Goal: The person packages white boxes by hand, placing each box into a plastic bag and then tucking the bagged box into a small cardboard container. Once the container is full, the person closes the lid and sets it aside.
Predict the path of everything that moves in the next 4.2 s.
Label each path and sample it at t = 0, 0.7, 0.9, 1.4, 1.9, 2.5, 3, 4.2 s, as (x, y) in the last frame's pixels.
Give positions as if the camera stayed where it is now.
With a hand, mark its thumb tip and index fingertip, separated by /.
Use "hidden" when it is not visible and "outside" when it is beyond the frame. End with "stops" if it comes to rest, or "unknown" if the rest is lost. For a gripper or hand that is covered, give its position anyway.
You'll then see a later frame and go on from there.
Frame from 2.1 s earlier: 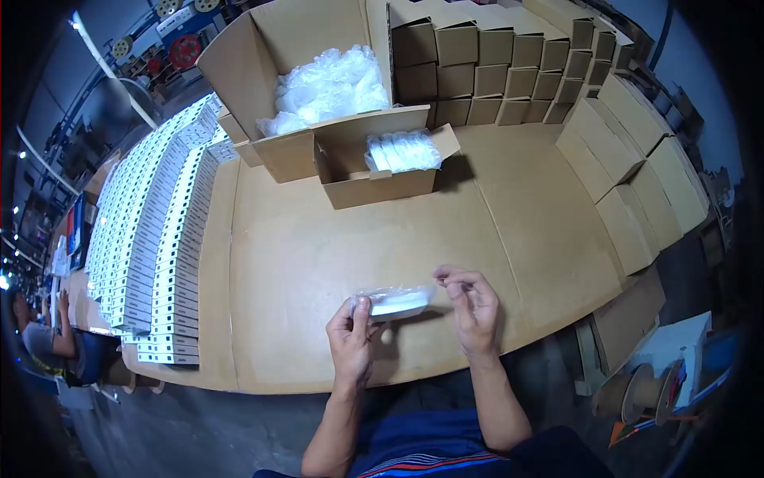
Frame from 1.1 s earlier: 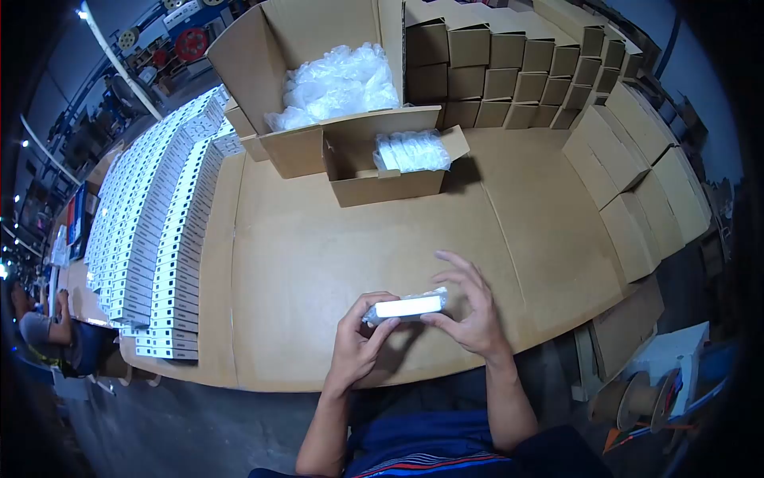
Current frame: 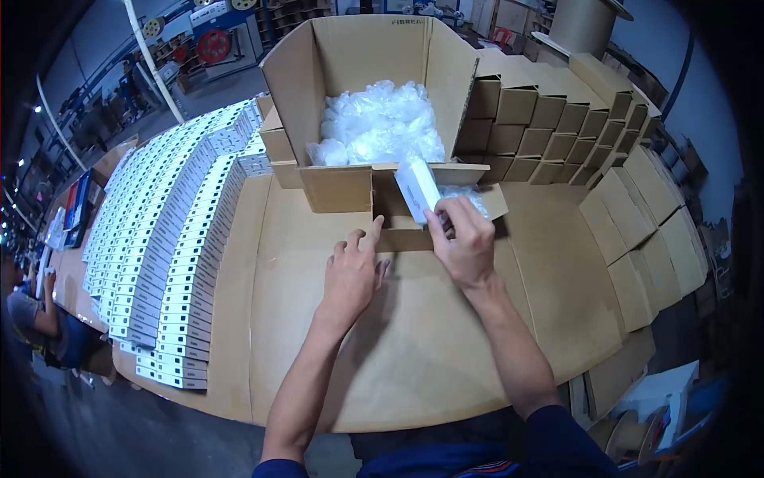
white box in clear plastic bag: (419, 190) (416, 203) stops
small white box: hidden hidden hidden hidden (217, 134) (221, 162) (411, 70) (394, 60)
left hand: (383, 263)/(378, 219) (379, 270)/(375, 224) (379, 267)/(379, 221) (277, 240)/(268, 209) (214, 142)/(215, 125) (219, 185)/(212, 176) (376, 127)/(372, 117) (354, 60)/(360, 70)
right hand: (429, 215)/(438, 213) (427, 219)/(426, 219) (423, 220)/(428, 224) (378, 207)/(380, 178) (246, 171)/(248, 157) (228, 164)/(227, 149) (410, 93)/(397, 86) (373, 86)/(386, 75)

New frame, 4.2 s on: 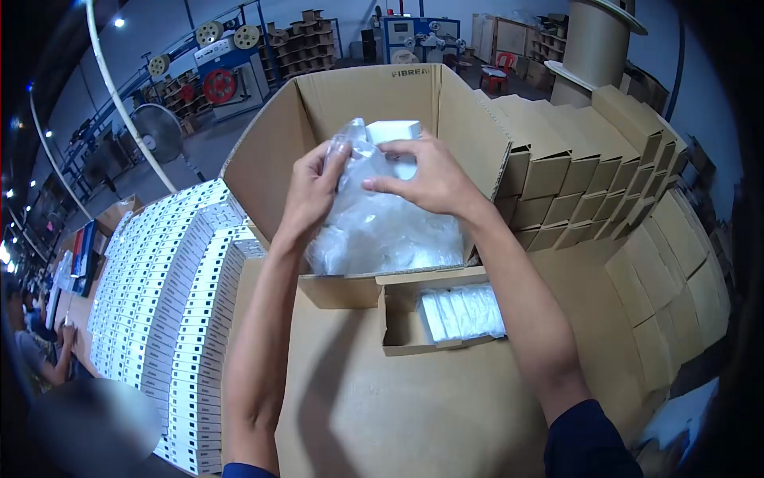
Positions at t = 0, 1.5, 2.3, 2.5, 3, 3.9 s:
small white box: (396, 141) (476, 461) (485, 471) (482, 472) (504, 461) outside
clear plastic bag: (358, 185) outside outside outside (458, 470) outside
left hand: (345, 146)/(355, 156) outside/(413, 476) outside/(446, 471) (428, 474)/(430, 461) outside outside/(448, 477)
right hand: (371, 186)/(388, 160) outside outside outside outside outside

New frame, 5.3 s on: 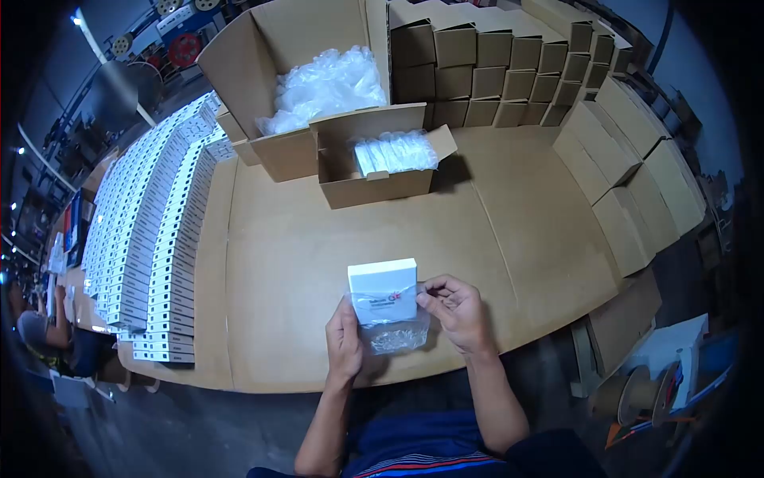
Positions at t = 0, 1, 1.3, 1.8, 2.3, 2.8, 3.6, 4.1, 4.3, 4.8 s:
small white box: (383, 293) (392, 311) (387, 308) (394, 310) (395, 304) (376, 294) (338, 141) (348, 155) (348, 160) (352, 162)
clear plastic bag: (390, 325) (386, 312) (381, 304) (391, 313) (390, 309) (370, 300) (337, 136) (349, 151) (349, 156) (353, 159)
left hand: (347, 305)/(365, 290) (372, 309)/(381, 296) (354, 298)/(372, 300) (347, 295)/(356, 306) (385, 316)/(383, 300) (368, 302)/(370, 284) (335, 218)/(317, 177) (337, 228)/(317, 183) (337, 225)/(319, 181) (196, 165)/(192, 157)
right hand: (418, 297)/(418, 289) (409, 317)/(404, 303) (425, 302)/(422, 290) (408, 319)/(408, 297) (408, 313)/(415, 288) (402, 305)/(397, 289) (345, 158)/(349, 146) (352, 169)/(356, 165) (354, 171)/(361, 171) (283, 159)/(279, 131)

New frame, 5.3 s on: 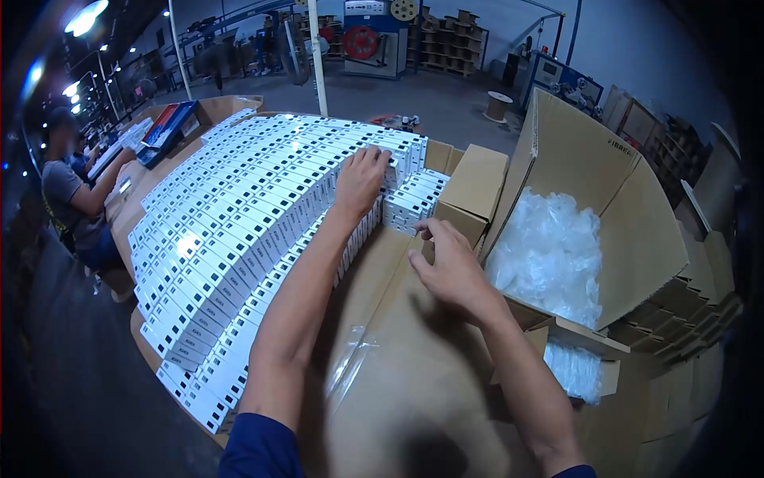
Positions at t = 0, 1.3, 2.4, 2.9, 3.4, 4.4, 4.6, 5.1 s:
small white box: (382, 161) (649, 244) (654, 341) outside outside outside outside outside
clear plastic bag: hidden (591, 257) (621, 361) outside outside outside outside outside
left hand: (375, 172)/(385, 157) (595, 256)/(596, 251) (620, 327)/(606, 346) outside outside outside outside outside
right hand: (413, 254)/(422, 229) (624, 268)/(633, 238) (628, 376)/(637, 362) outside outside outside outside outside

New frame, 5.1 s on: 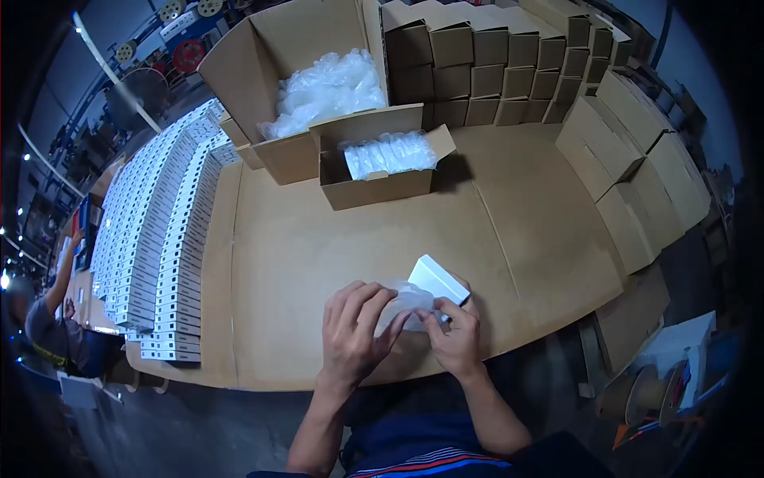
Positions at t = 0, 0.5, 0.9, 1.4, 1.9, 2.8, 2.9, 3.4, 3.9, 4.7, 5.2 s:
small white box: (437, 284) (433, 305) (437, 298) (449, 263) (408, 286) (393, 296) (387, 294) (394, 314) stops
clear plastic bag: (405, 307) (396, 322) (387, 301) (406, 328) (412, 332) (397, 328) (392, 325) (393, 310) (392, 314) (395, 319) (396, 309)
left hand: (396, 308)/(387, 295) (383, 294)/(368, 288) (405, 323)/(386, 288) (412, 340)/(397, 318) (416, 341)/(399, 310) (360, 312)/(379, 298) (356, 312)/(374, 297) (353, 310)/(363, 283) (352, 314)/(358, 282) (382, 319)/(390, 311) (359, 301)/(375, 308)
right hand: (417, 313)/(427, 308) (422, 333)/(428, 327) (420, 320)/(424, 315) (466, 275)/(493, 237) (440, 293)/(422, 288) (416, 271)/(419, 256) (424, 282)/(426, 263) (428, 301)/(428, 293) (433, 316)/(431, 309) (412, 325)/(409, 312) (411, 327)/(407, 311)

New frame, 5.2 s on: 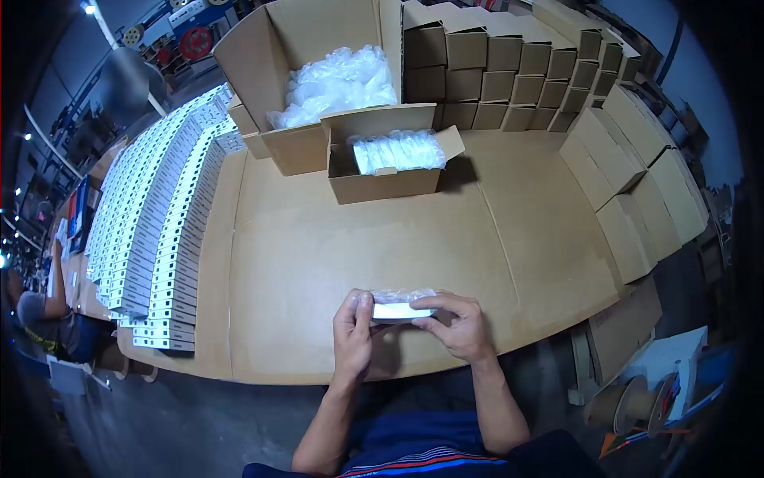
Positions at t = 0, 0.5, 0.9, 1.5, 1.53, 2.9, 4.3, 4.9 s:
small white box: (402, 310) (404, 308) (390, 300) (358, 166) (355, 155) (344, 154) stops
clear plastic bag: (401, 305) (400, 312) (385, 302) (355, 162) (352, 151) (344, 150) stops
small white box: hidden hidden hidden hidden hidden hidden (196, 123) (296, 76)
left hand: (364, 295)/(379, 303) (392, 314)/(388, 286) (388, 310)/(389, 295) (345, 233)/(334, 200) (344, 228)/(331, 194) (338, 211)/(327, 168) (194, 133)/(190, 123) (265, 103)/(263, 99)
right hand: (415, 324)/(412, 307) (420, 320)/(422, 298) (418, 313)/(415, 292) (376, 175)/(389, 166) (370, 168)/(383, 159) (348, 180)/(357, 167) (212, 142)/(215, 123) (298, 81)/(288, 84)

